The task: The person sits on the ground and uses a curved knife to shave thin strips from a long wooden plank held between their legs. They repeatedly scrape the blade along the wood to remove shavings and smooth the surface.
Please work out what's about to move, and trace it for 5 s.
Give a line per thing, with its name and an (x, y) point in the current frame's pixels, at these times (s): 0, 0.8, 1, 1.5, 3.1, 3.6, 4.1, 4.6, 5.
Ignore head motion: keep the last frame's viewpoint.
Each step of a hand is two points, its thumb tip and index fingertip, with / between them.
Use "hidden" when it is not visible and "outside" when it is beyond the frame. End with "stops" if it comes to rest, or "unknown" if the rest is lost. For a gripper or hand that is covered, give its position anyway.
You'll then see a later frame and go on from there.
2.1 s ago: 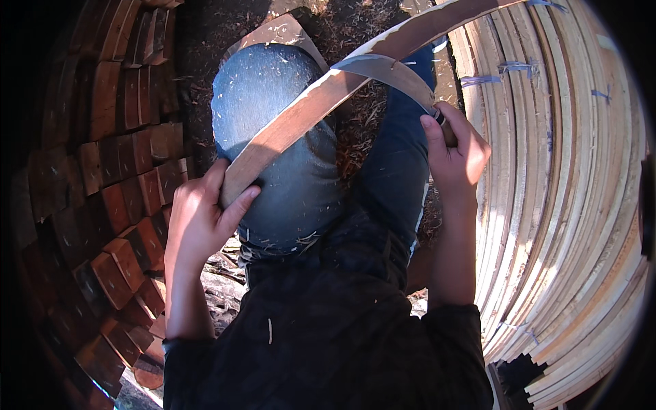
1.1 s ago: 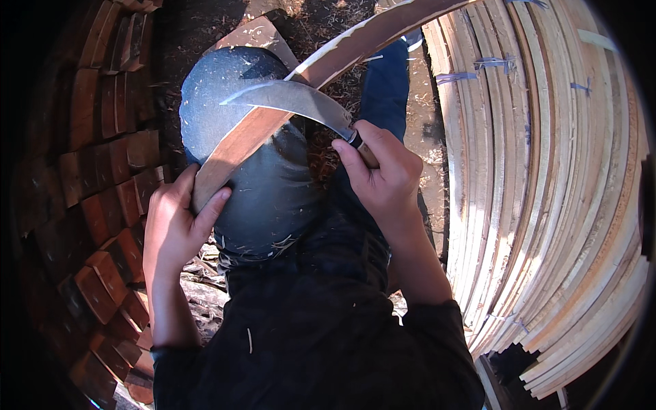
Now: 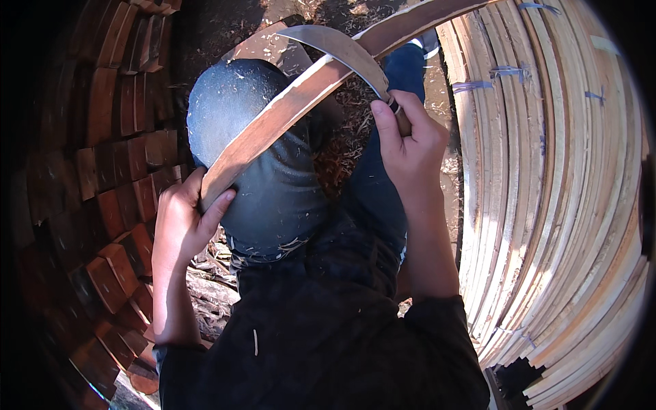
curved knife: (356, 57) (376, 65) (394, 66) (414, 72) (384, 148) (376, 94) (379, 89) (373, 103) (383, 99)
long wooden plank: (328, 74) (328, 79) (335, 78) (332, 88) (341, 77) (386, 49) (405, 33) stops
left hand: (232, 193)/(215, 178) (234, 193)/(215, 181) (240, 194)/(216, 187) (244, 195)/(216, 188) (245, 193)/(215, 188) (252, 191)/(225, 182) (255, 199)/(226, 183) stops
right hand: (380, 108)/(396, 102) (395, 99)/(413, 96) (413, 99)/(430, 98) (423, 108)/(438, 109) (367, 184)/(380, 176) (376, 141)/(370, 134) (377, 143)/(367, 128) (374, 142)/(384, 120) (366, 147)/(373, 127)

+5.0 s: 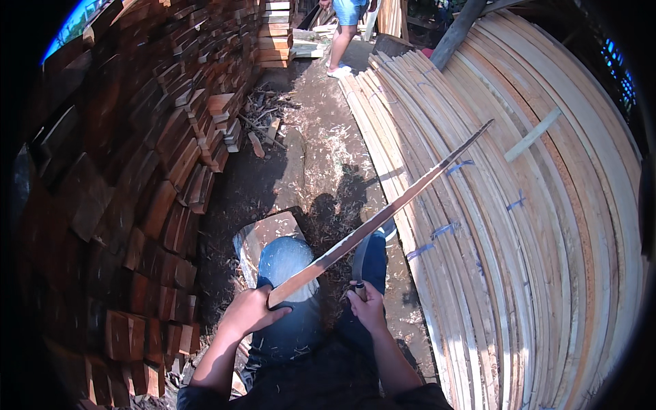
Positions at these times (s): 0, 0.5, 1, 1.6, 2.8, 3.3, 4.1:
curved knife: (357, 266) (338, 276) (332, 275) (348, 284) (397, 284) (393, 283) (398, 286)
long wooden plank: (364, 231) (368, 233) (352, 239) (356, 225) (297, 169) (294, 189) (306, 155)
left hand: (288, 313)/(267, 301) (286, 308)/(266, 302) (276, 304)/(258, 301) (261, 309)/(252, 302) (220, 316)/(213, 312) (227, 301)/(217, 300) (256, 255)/(251, 256)
right hand: (348, 294)/(352, 284) (335, 303)/(340, 292) (337, 303)/(341, 290) (344, 307)/(340, 302) (384, 302)/(383, 301) (382, 301)/(381, 299) (387, 304)/(385, 304)

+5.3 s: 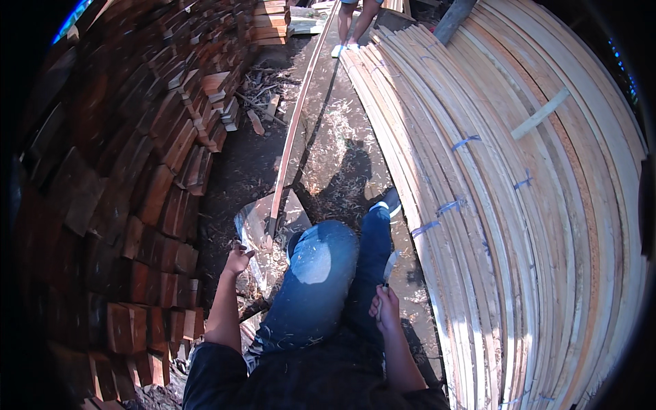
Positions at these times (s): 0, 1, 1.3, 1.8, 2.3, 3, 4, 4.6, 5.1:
curved knife: (387, 273) (393, 290) (396, 287) (388, 243) (384, 275) (391, 286) (390, 264) (378, 285) (381, 282)
left hand: (254, 251)/(243, 246) (271, 231)/(266, 223) (368, 269)/(365, 242) (347, 258)/(348, 242) (345, 230)/(333, 234) (360, 242)/(356, 236) (362, 241)/(353, 235) (352, 235)/(351, 232) (348, 235)/(350, 231)
right hand: (379, 288)/(378, 288) (384, 301)/(382, 302) (390, 299)/(386, 298) (385, 272)/(383, 260) (377, 295)/(376, 291) (381, 302)/(382, 298) (388, 289)/(382, 281) (369, 300)/(371, 300) (370, 297)/(372, 296)

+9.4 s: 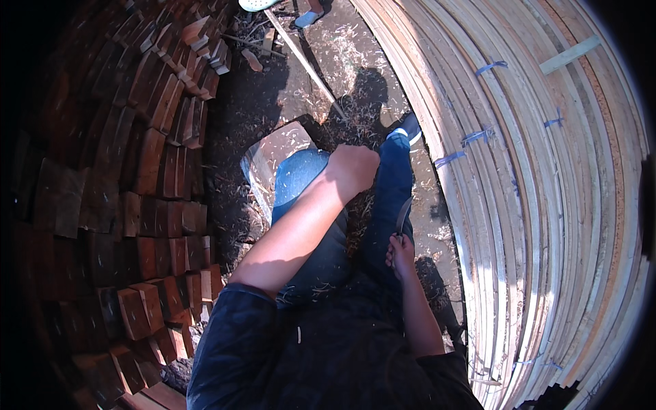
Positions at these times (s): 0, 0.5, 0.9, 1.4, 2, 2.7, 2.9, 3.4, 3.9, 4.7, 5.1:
curved knife: (402, 219) (401, 219) (401, 219) (401, 220) (400, 220) (426, 234) (426, 234) (439, 243) (468, 156) (416, 162) (417, 178)
long wooden plank: (288, 39) (288, 39) (288, 39) (288, 39) (288, 39) (288, 39) (288, 39) (288, 39) (416, 108) (397, 118) (392, 120)
left hand: (365, 173)/(365, 169) (365, 172)/(364, 170) (365, 172)/(364, 170) (364, 170)/(364, 170) (363, 172)/(364, 170) (372, 152)/(365, 130) (373, 156)/(366, 136) (388, 161)/(380, 142) (375, 160)/(364, 141) (351, 164)/(340, 147) (345, 170)/(334, 154)

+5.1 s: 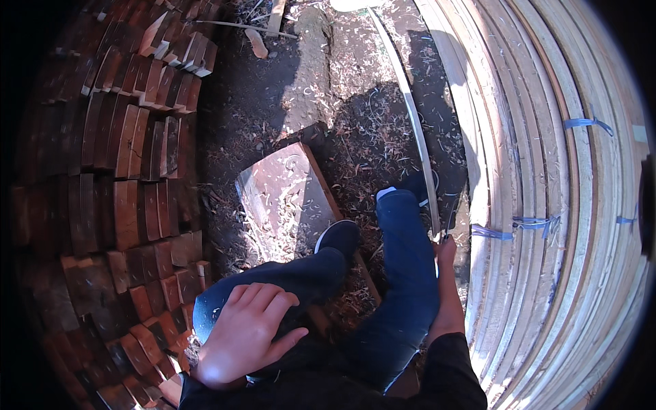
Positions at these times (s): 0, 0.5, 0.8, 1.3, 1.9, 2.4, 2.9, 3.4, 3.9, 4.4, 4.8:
curved knife: (449, 221) (443, 222) (440, 222) (472, 256) hidden hidden outside outside (360, 382) (378, 369) (370, 368)
long wooden plank: (427, 174) (433, 178) (437, 202) outside hidden hidden (324, 168) (335, 348) (338, 378) (389, 387) (412, 328)
left hand: (303, 332)/(292, 305) (311, 333)/(300, 310) (321, 343)/(311, 319) (342, 354)/(335, 334) outside outside/(515, 403) (327, 266)/(341, 180) (235, 345)/(229, 335) (245, 361)/(239, 353) (276, 375)/(266, 367) (278, 382)/(266, 379)
right hand: (431, 244)/(443, 240) (431, 244)/(438, 239) (430, 249)/(439, 238) (450, 290)/(460, 287) (561, 374)/(571, 385) unknown

